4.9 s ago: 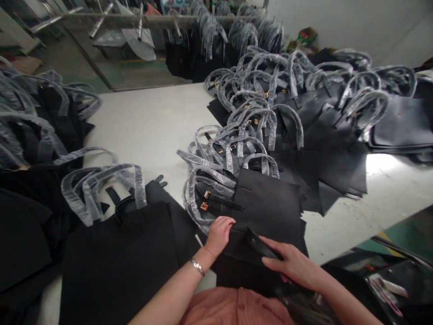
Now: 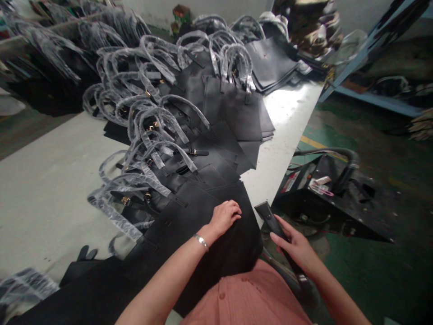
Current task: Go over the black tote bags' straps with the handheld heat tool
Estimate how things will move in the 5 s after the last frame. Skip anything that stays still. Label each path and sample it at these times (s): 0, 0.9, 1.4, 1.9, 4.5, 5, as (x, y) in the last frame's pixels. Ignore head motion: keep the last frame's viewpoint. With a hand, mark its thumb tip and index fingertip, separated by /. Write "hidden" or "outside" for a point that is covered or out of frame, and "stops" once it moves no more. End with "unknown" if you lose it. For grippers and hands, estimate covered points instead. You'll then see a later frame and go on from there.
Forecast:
black handheld heat tool: (273, 226) (265, 230) (260, 235) (222, 206) (164, 221) (196, 209)
left hand: (240, 215)/(239, 215) (225, 221)/(226, 217) (226, 229)/(224, 218) (251, 232)/(250, 217) (192, 225)/(192, 221) (166, 196)/(172, 194)
right hand: (271, 232)/(273, 215) (265, 239)/(263, 220) (259, 241)/(254, 225) (220, 211)/(219, 198) (157, 236)/(168, 208) (188, 223)/(201, 199)

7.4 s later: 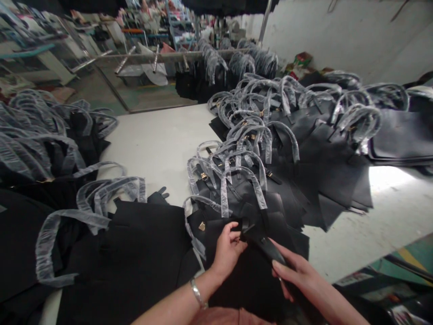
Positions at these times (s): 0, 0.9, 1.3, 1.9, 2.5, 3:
black handheld heat tool: (269, 249) (269, 254) (295, 244) (342, 270) (317, 276) (292, 235)
black tote panel with wrapped strap: (245, 266) (245, 268) (248, 257) (214, 248) (156, 232) (156, 232)
left hand: (250, 244)/(241, 227) (248, 247)/(242, 230) (229, 230)/(225, 221) unknown
right hand: (270, 261)/(263, 240) (271, 261)/(263, 240) (297, 254)/(295, 238) (344, 277)/(339, 263) (319, 283)/(312, 262) (291, 242)/(289, 228)

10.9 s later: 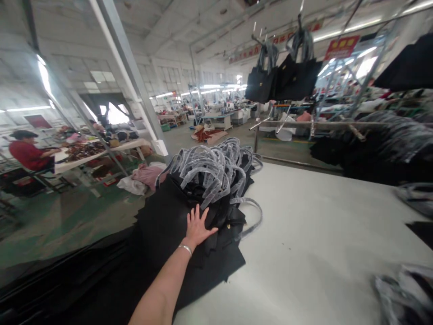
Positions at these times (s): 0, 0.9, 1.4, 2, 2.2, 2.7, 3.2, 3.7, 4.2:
stack of black tote panels: (179, 230) outside stops
left hand: (215, 227)/(206, 207) (245, 255)/(235, 247) unknown

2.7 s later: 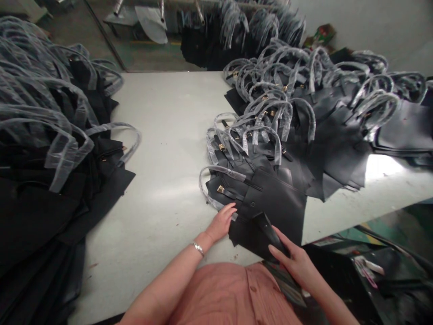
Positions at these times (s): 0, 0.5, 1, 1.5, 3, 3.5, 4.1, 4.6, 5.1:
black handheld heat tool: (271, 235) (238, 249) (250, 241) (275, 226) hidden (264, 218) (268, 221) (259, 223) (284, 219)
black tote panel with wrapped strap: (267, 217) (267, 217) (267, 217) (274, 219) hidden (255, 224) (259, 218) (258, 219) (263, 220)
left hand: (229, 217)/(238, 211) (231, 220)/(237, 215) (227, 204)/(233, 194) (226, 192)/(226, 192) unknown
right hand: (270, 244)/(270, 227) (244, 265)/(239, 240) (257, 251)/(246, 228) (279, 238)/(271, 217) unknown

